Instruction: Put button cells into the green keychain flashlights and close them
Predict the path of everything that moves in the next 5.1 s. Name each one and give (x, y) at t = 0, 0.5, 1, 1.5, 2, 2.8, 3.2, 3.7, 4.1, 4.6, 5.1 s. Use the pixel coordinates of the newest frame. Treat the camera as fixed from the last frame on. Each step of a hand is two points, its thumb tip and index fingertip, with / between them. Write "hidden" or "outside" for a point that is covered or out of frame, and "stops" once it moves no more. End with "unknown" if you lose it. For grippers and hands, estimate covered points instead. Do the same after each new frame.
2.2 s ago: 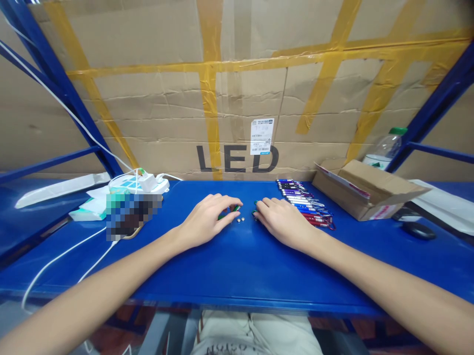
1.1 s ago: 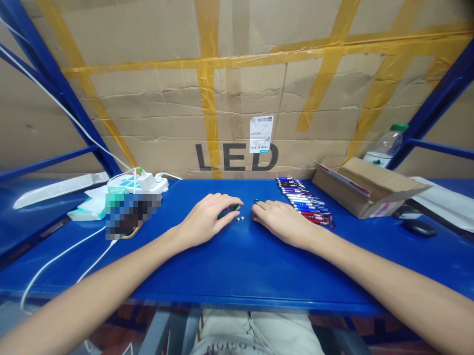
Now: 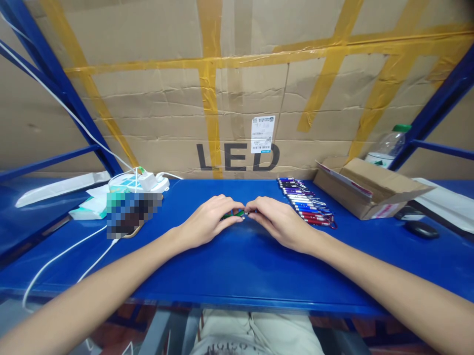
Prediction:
right hand: (251, 216)/(245, 214) (251, 218)/(246, 218) (252, 219)/(242, 217) (253, 221)/(242, 220) (247, 220)/(245, 218) (243, 224)/(251, 222) (244, 223)/(251, 221) (247, 218)/(248, 220) (249, 217)/(248, 217) (250, 217)/(249, 221) (245, 216)/(250, 221)

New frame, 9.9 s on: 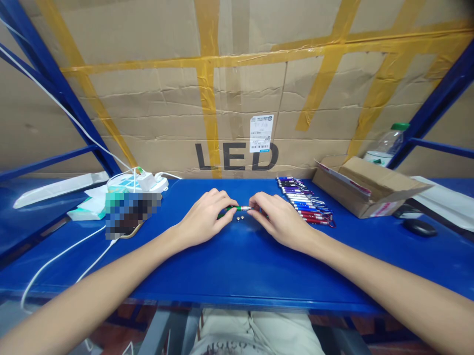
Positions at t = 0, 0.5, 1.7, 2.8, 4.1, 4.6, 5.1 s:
green flashlight body: (238, 208) (238, 209) (234, 212) (236, 206) (239, 203) (229, 189) (225, 188)
left hand: (236, 210)/(238, 208) (237, 210)/(238, 209) (238, 214)/(239, 212) (237, 210)/(239, 206) (237, 208)/(238, 202) (226, 193)/(228, 193) (225, 193)/(226, 189)
right hand: (250, 211)/(252, 212) (249, 211)/(252, 214) (248, 215)/(250, 216) (250, 204)/(253, 208) (251, 202)/(251, 202) (262, 195)/(258, 197) (253, 213)/(263, 211)

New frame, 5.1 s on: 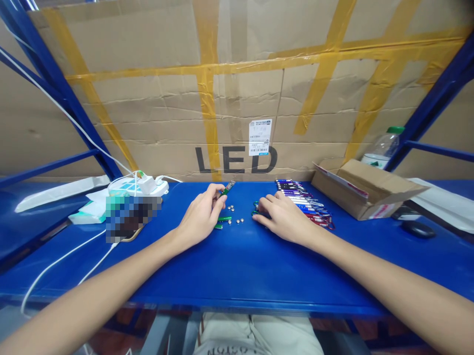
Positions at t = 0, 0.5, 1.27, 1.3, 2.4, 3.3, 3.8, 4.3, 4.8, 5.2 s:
green flashlight body: (224, 191) (226, 193) (229, 196) (229, 196) (232, 200) (233, 215) (235, 211) (233, 205) (234, 204) (232, 200)
left hand: (225, 196)/(226, 192) (226, 199)/(227, 195) (229, 201)/(228, 198) (229, 201)/(228, 198) (231, 204)/(230, 201) (233, 208)/(234, 211) (233, 208)/(229, 211) (229, 204)/(236, 204) (228, 201)/(232, 203) (227, 201)/(233, 199)
right hand: (253, 215)/(263, 214) (267, 215)/(268, 214) (267, 213)/(271, 214) (267, 213)/(271, 214) (267, 223)/(272, 221) (264, 221)/(269, 220) (263, 221)/(267, 222) (261, 224)/(267, 223) (259, 226)/(264, 226) (259, 224)/(264, 226)

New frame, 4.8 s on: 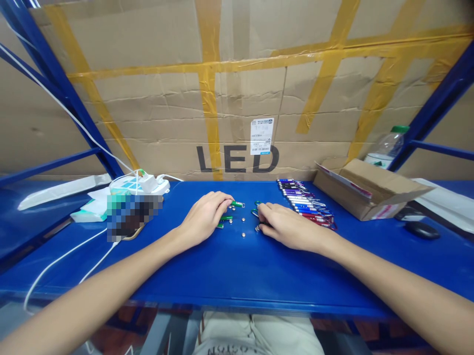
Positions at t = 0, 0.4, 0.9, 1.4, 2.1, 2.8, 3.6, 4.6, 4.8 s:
green flashlight body: (236, 203) (233, 200) (231, 199) (232, 198) (232, 196) (237, 202) (240, 209) (239, 212) (239, 213)
green end cap with keychain clip: (259, 227) (259, 226) (258, 223) (259, 222) (258, 220) (252, 221) (253, 211) stops
left hand: (229, 200)/(233, 202) (228, 200)/(234, 198) (229, 201)/(233, 199) (229, 199)/(234, 196) (228, 197)/(236, 194) (231, 201)/(240, 200) (235, 209)/(244, 206) (238, 215)/(245, 213) (238, 216)/(244, 213)
right hand: (260, 225)/(265, 225) (260, 223)/(266, 226) (260, 211)/(263, 214) (260, 212)/(262, 215) (259, 212)/(264, 219) (251, 220)/(247, 220) (252, 215)/(253, 218) stops

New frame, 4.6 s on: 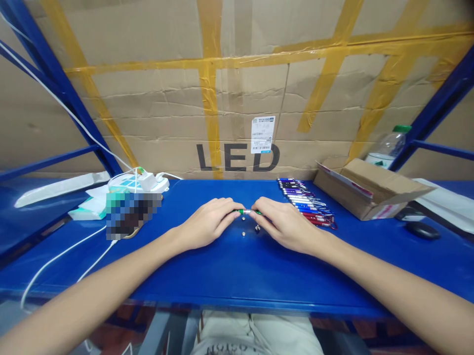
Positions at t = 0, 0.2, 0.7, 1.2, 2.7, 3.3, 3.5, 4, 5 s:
green end cap with keychain clip: (255, 212) (255, 213) (254, 213) (253, 215) (263, 202) (259, 204) (259, 205) (255, 203) (250, 207)
right hand: (251, 215)/(254, 219) (250, 216)/(255, 220) (249, 217)/(254, 221) (251, 217)/(254, 223) (261, 203)/(266, 212) (257, 202)/(259, 213) (257, 202)/(259, 208) (257, 205)/(253, 208) (254, 211)/(242, 202)

